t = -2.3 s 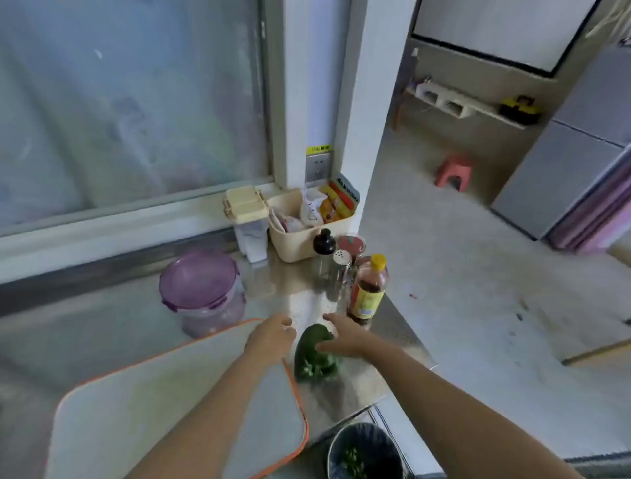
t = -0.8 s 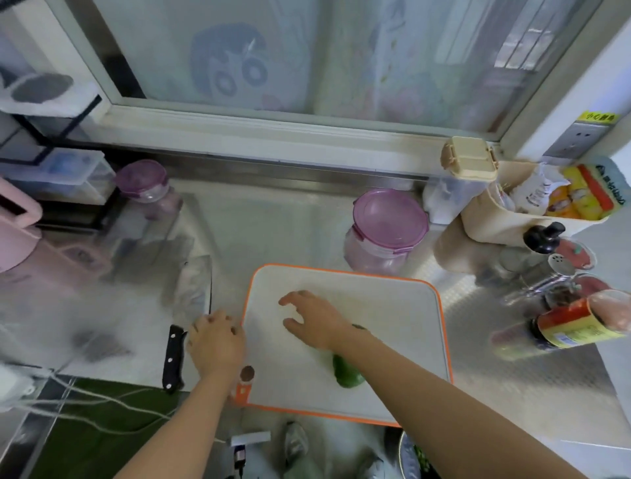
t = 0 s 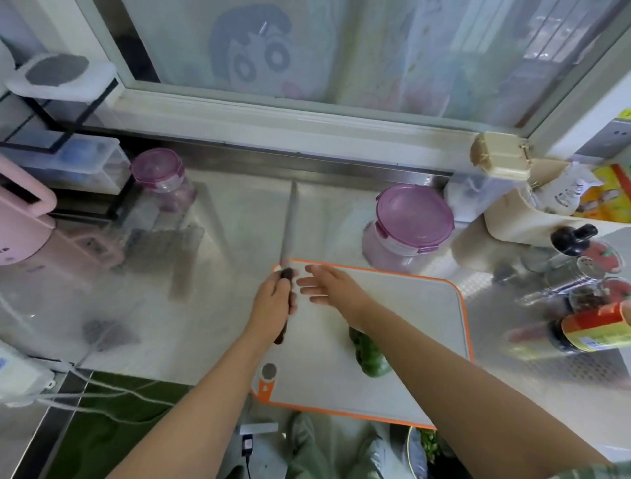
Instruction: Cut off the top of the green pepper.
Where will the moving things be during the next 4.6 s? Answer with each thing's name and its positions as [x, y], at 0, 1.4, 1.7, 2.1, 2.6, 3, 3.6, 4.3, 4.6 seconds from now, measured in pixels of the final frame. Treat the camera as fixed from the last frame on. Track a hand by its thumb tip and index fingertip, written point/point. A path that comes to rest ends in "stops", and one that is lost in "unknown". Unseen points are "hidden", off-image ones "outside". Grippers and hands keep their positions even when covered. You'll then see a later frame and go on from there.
green bell pepper: [370, 352] [370, 340] [372, 330] [351, 316] [347, 313] [349, 314] [357, 309] [360, 306] [366, 311]
cleaver with black handle: [288, 247] [389, 290] [389, 281] [408, 313] [416, 322] [413, 320] [403, 316] [397, 324] [410, 319]
left hand: [282, 283]/[298, 283] [353, 312]/[333, 300] [385, 356]/[354, 303] [366, 333]/[329, 292] [361, 328]/[329, 288] [363, 331]/[331, 290] [368, 326]/[340, 286] [374, 318]/[336, 293] [371, 330]/[344, 286]
right hand: [310, 269]/[301, 274] [400, 317]/[401, 316] [409, 314]/[409, 314] [432, 319]/[455, 335] [438, 320]/[466, 335] [430, 321]/[447, 324] [426, 319]/[410, 305] [442, 349]/[421, 327] [437, 319]/[421, 304]

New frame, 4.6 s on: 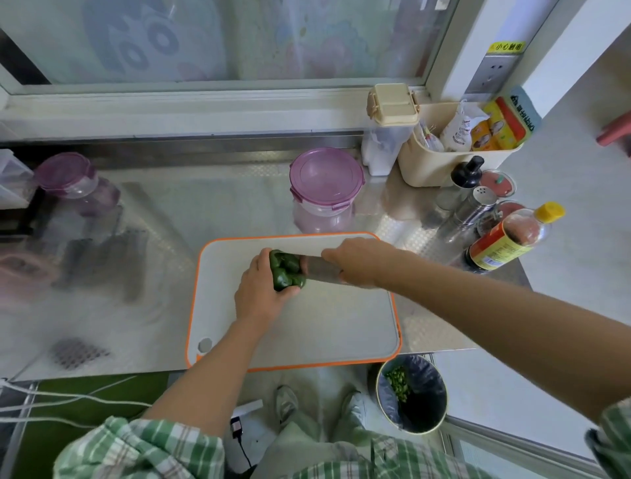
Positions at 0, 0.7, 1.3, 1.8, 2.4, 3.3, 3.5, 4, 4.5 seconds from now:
green bell pepper: [286, 271] [277, 263] [285, 288] [291, 287] [294, 285] [298, 277] [296, 279] [296, 276] [286, 279]
cleaver with black handle: [323, 270] [313, 264] [328, 274] [339, 283] [335, 297] [331, 292] [343, 293] [334, 290] [332, 284]
left hand: [296, 287]/[267, 253] [294, 272]/[262, 256] [294, 297]/[267, 266] [302, 308]/[279, 263] [306, 305]/[284, 262] [314, 292]/[286, 258] [305, 296]/[286, 255] [311, 288]/[282, 254] [297, 293]/[277, 253]
right hand: [342, 263]/[329, 253] [333, 260]/[320, 247] [339, 275]/[332, 259] [353, 281]/[348, 264] [363, 297]/[351, 287] [362, 307]/[347, 295] [358, 293]/[356, 282] [363, 296]/[352, 286] [348, 281]/[343, 270]

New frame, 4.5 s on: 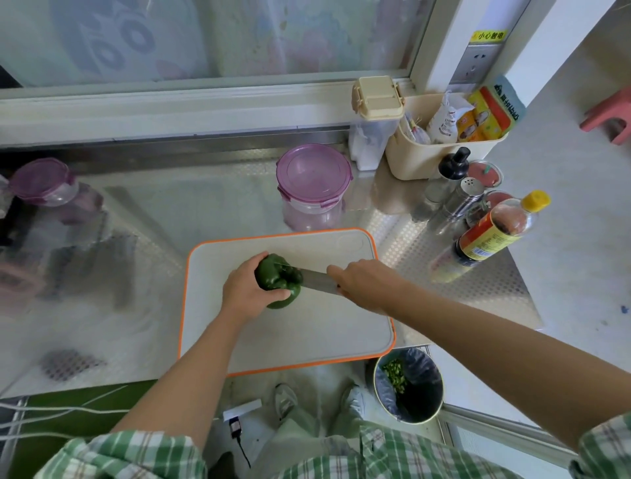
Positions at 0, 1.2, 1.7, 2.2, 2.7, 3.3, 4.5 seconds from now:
green bell pepper: [277, 279] [280, 276] [271, 274] [272, 270] stops
cleaver with black handle: [323, 282] [328, 274] [318, 285] [309, 278] [309, 270] [313, 273] [306, 272]
left hand: [289, 293]/[267, 253] [296, 287]/[259, 256] [288, 288]/[257, 258] [288, 279]/[262, 256] [289, 275]/[262, 256] [284, 278]/[261, 257] [287, 268]/[262, 258]
right hand: [340, 279]/[335, 268] [338, 280]/[342, 271] [338, 282]/[333, 273] [340, 282]/[324, 271] [344, 276]/[324, 263] [339, 271]/[326, 263] [347, 286]/[325, 276]

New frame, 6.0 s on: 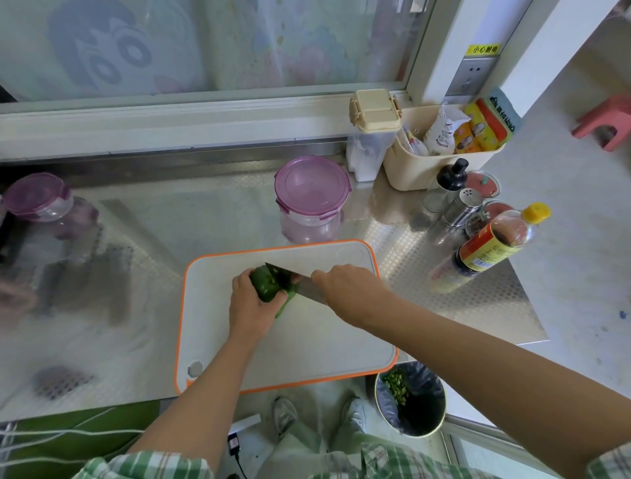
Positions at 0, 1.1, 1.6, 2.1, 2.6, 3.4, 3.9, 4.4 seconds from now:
green bell pepper: [270, 284] [271, 294] [261, 299] [264, 300] [266, 293] [266, 296] stops
cleaver with black handle: [309, 287] [313, 281] [309, 298] [301, 303] [297, 293] [289, 294] [307, 283] [305, 300]
left hand: [284, 292]/[256, 273] [292, 311]/[256, 281] [286, 313]/[236, 283] [287, 313]/[244, 288] [292, 300]/[244, 286] [282, 302]/[245, 291] [283, 306]/[241, 280] [287, 312]/[248, 285]
right hand: [334, 284]/[322, 273] [329, 284]/[330, 272] [322, 297]/[322, 286] [316, 303]/[313, 292] [334, 302]/[315, 286] [319, 302]/[306, 288] [318, 289]/[323, 279] [317, 303]/[315, 289]

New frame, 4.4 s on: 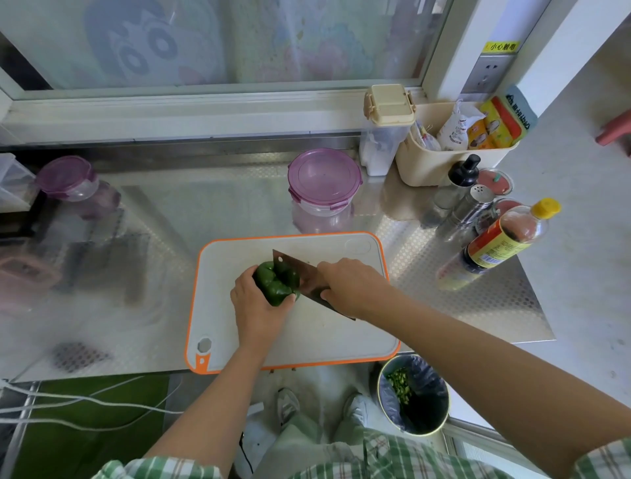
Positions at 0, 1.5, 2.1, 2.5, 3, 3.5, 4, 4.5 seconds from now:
green bell pepper: [275, 281] [291, 285] [277, 286] [280, 281] [276, 282] [267, 284] [272, 285] [274, 280]
cleaver with black handle: [312, 282] [313, 283] [317, 284] [308, 286] [317, 289] [313, 286] [304, 289] [301, 289]
left hand: [294, 295]/[259, 268] [300, 297]/[277, 275] [289, 302]/[261, 265] [291, 299]/[264, 271] [291, 293]/[260, 263] [292, 298]/[245, 263] [294, 298]/[252, 268] [301, 291]/[252, 275]
right hand: [323, 286]/[322, 273] [343, 294]/[328, 279] [328, 287]/[326, 273] [332, 290]/[323, 282] [339, 289]/[331, 279] [324, 290]/[328, 278] [328, 295]/[319, 285] [339, 307]/[319, 289]

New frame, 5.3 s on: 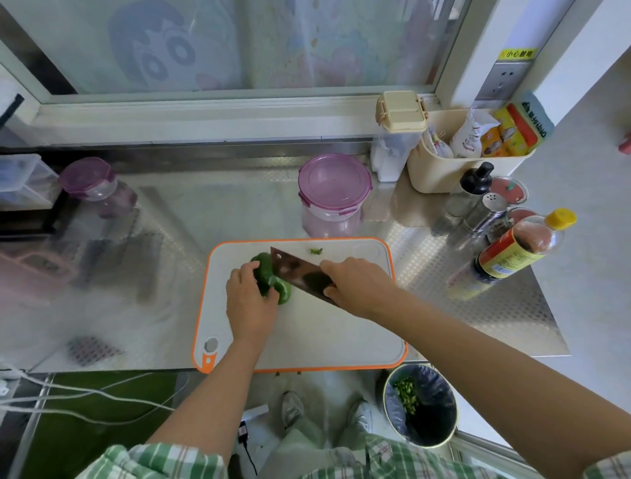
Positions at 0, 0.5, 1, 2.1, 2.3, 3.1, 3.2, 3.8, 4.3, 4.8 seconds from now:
green bell pepper: [269, 278] [276, 285] [289, 295] [276, 298] [275, 298] [277, 298] [281, 298] [284, 292] [280, 291] [280, 299]
cleaver with black handle: [313, 281] [322, 272] [318, 279] [332, 307] [332, 308] [330, 316] [333, 321] [331, 322] [332, 322] [333, 300]
left hand: [272, 288]/[257, 265] [285, 303]/[257, 267] [308, 316]/[277, 278] [290, 313]/[261, 282] [290, 311]/[259, 283] [289, 309]/[261, 283] [287, 309]/[267, 283] [289, 300]/[271, 279] [281, 291]/[267, 276] [270, 283]/[271, 277]
right hand: [325, 283]/[326, 274] [334, 279]/[338, 270] [326, 287]/[335, 286] [333, 308]/[348, 307] [332, 310]/[349, 306] [328, 316]/[349, 324] [328, 318]/[353, 326] [328, 321]/[345, 341] [330, 317]/[347, 337] [339, 303]/[354, 296]

